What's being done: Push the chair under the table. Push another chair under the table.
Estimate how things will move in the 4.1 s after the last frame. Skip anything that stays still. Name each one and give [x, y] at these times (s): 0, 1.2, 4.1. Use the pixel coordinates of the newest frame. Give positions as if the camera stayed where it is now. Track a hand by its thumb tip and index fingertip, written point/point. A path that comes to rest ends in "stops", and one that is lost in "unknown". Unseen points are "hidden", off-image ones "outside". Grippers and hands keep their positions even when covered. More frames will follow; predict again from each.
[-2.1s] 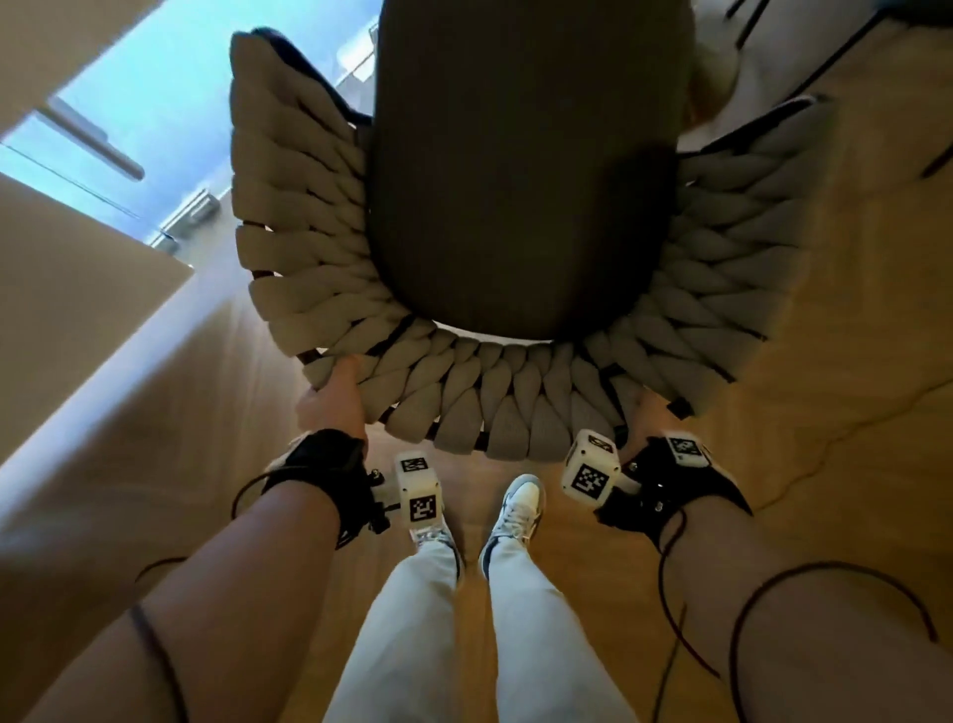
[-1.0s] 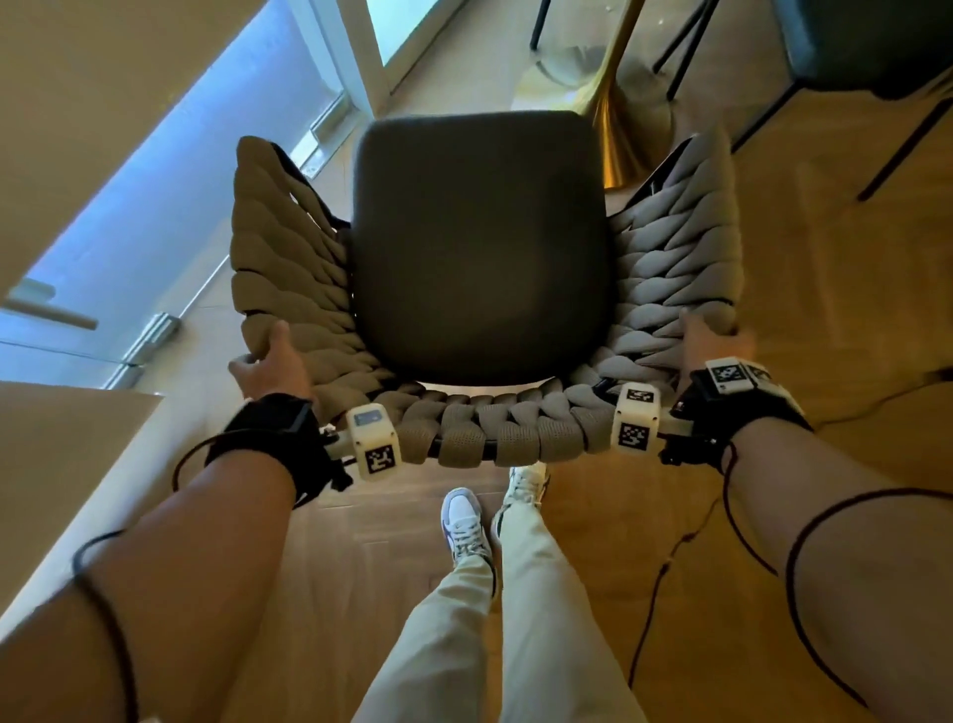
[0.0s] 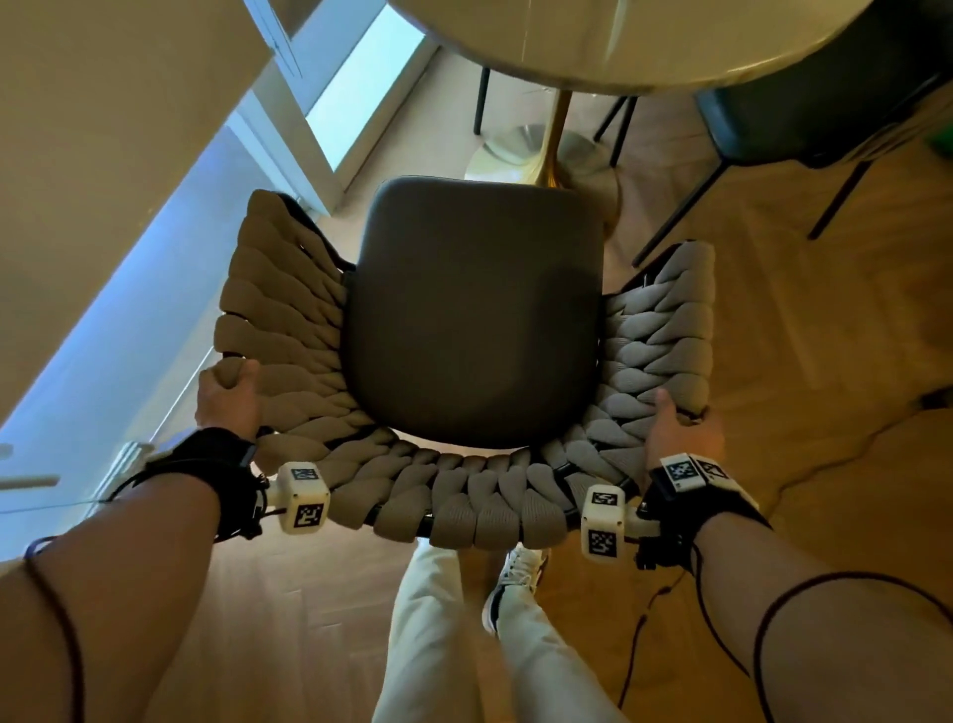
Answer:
woven chair with gray seat: [469, 358] [480, 240] [838, 119]
left hand: [255, 356]/[237, 366] [285, 164]/[263, 177] unknown
right hand: [664, 389]/[679, 407] [644, 278]/[664, 305] unknown

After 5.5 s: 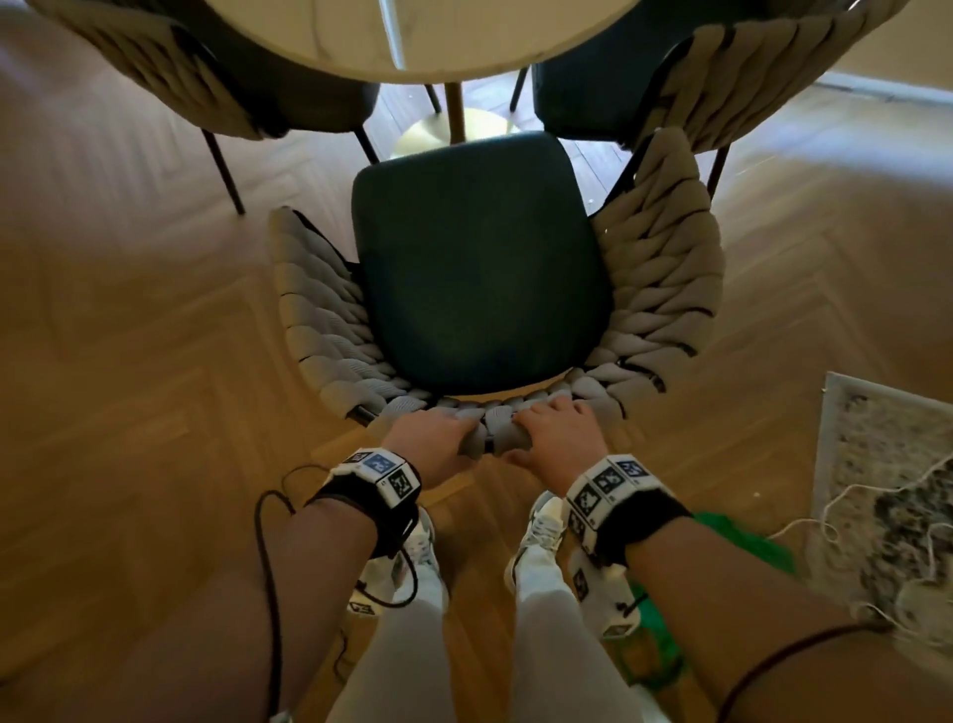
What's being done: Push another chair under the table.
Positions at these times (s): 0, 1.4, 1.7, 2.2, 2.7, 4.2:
woven chair with green seat: [488, 291] [422, 297] [397, 294] [392, 277] [381, 269] [370, 279]
left hand: [481, 451]/[479, 423] [242, 330]/[227, 334] [209, 310]/[201, 309] [208, 281]/[199, 284] [197, 265]/[185, 271] [174, 276]/[160, 274]
right hand: [500, 449]/[512, 414] [563, 352]/[604, 373] [523, 371]/[563, 394] [507, 345]/[555, 367] [495, 343]/[544, 363] [471, 362]/[525, 379]

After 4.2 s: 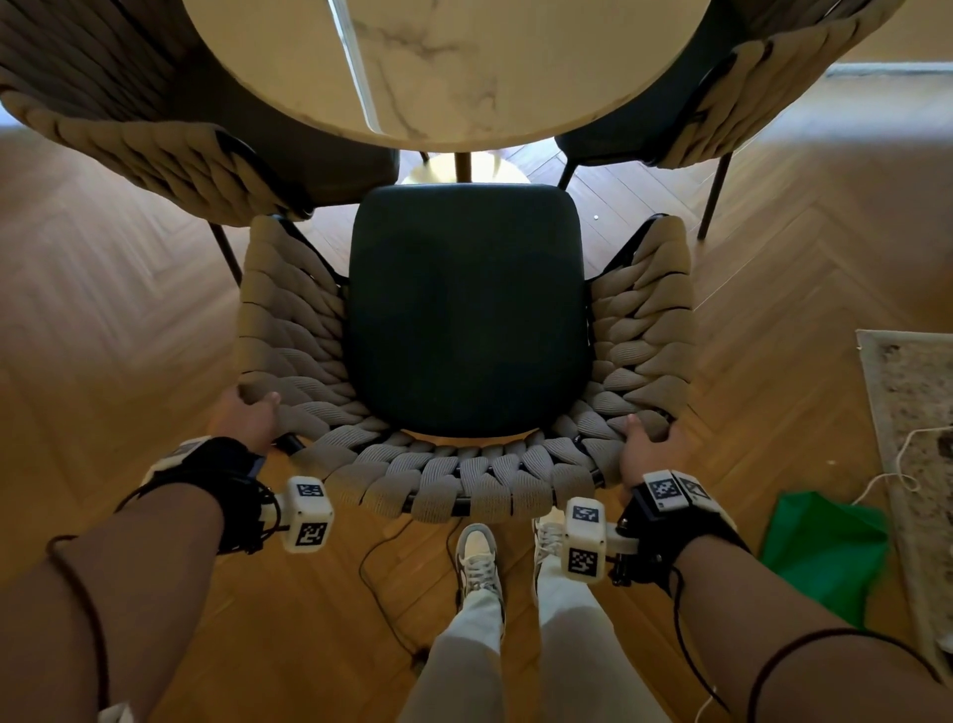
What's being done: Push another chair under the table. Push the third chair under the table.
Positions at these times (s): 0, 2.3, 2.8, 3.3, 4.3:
woven chair with green seat: [468, 346] [529, 292] stops
woven chair with green seat: [722, 75] [722, 75] [722, 75] [722, 75] [706, 7]

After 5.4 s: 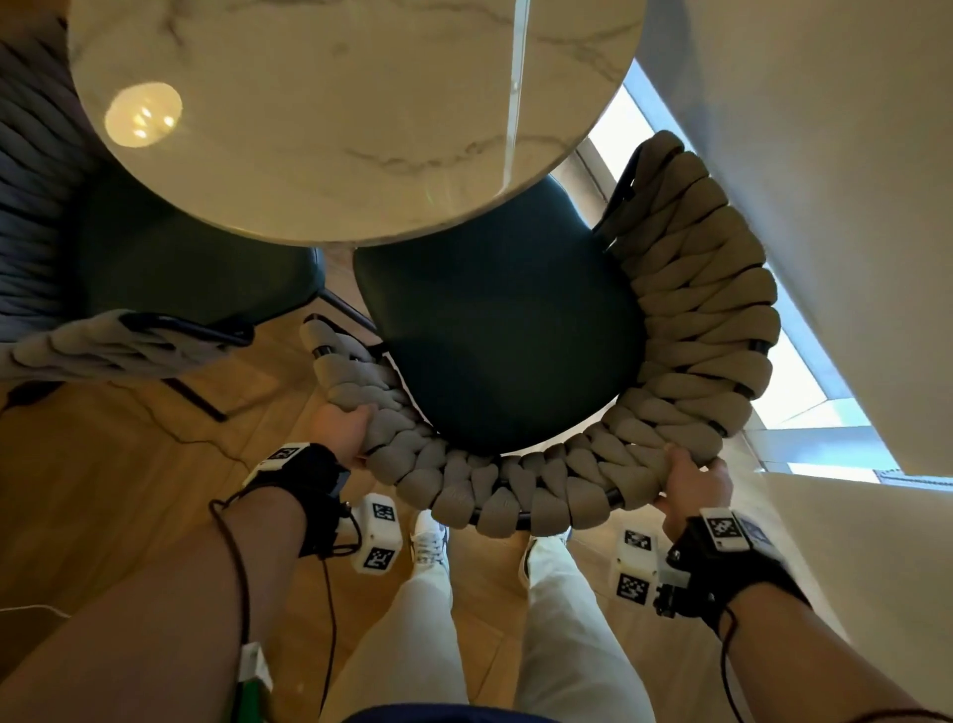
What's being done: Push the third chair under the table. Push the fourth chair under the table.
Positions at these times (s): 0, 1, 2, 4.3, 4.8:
woven chair with green seat: [536, 335] [523, 338] [519, 334] [327, 329] [327, 329]
left hand: [377, 405]/[373, 420] [359, 401]/[351, 414] [354, 400]/[342, 413] unknown
right hand: [670, 441]/[683, 448] [645, 450]/[665, 455] [640, 451]/[661, 458] unknown

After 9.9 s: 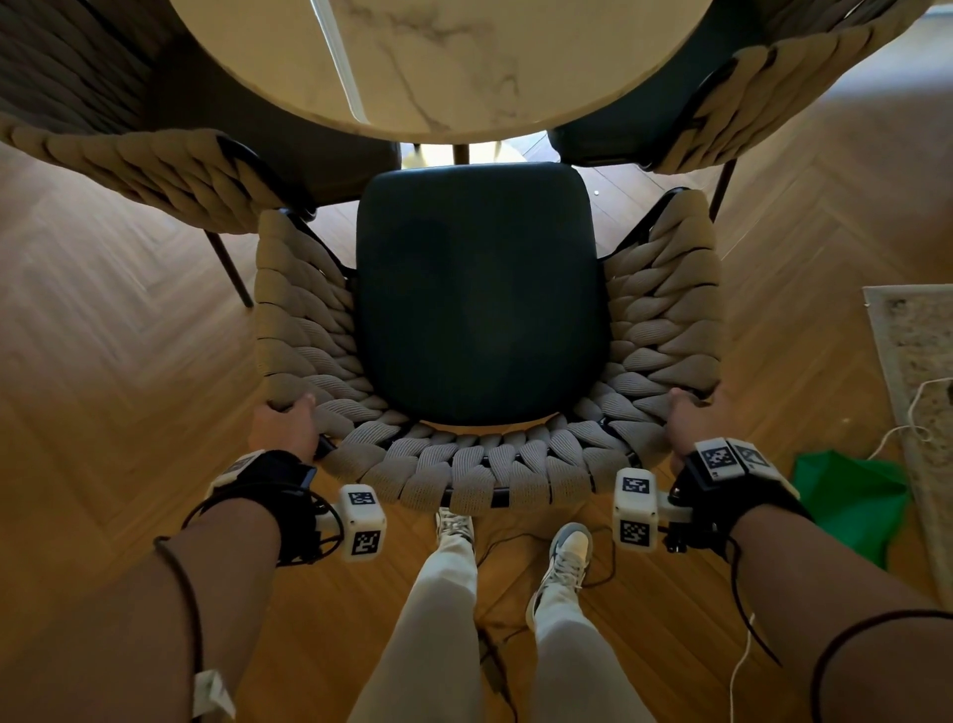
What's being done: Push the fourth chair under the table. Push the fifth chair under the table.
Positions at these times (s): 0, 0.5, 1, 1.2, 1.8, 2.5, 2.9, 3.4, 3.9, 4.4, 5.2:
woven chair with gray seat: [161, 122] [161, 122] [161, 122] [161, 122] [161, 122] [161, 59] [166, 49] [172, 39] [174, 41] [194, 63] [182, 54]
woven chair with green seat: [484, 328] [466, 337] stops
left hand: [314, 392]/[291, 408] [265, 412]/[276, 429] [117, 587]/[128, 608] [57, 578]/[61, 597] outside outside outside outside outside outside outside
right hand: [676, 389]/[722, 379] [665, 364]/[681, 350] [417, 375]/[406, 379] [305, 323]/[297, 330] [155, 211]/[146, 217] [150, 125]/[183, 157] [145, 123]/[172, 135] [149, 116]/[186, 136] [155, 117]/[189, 140] [192, 156]/[237, 201] [141, 139]/[172, 181]

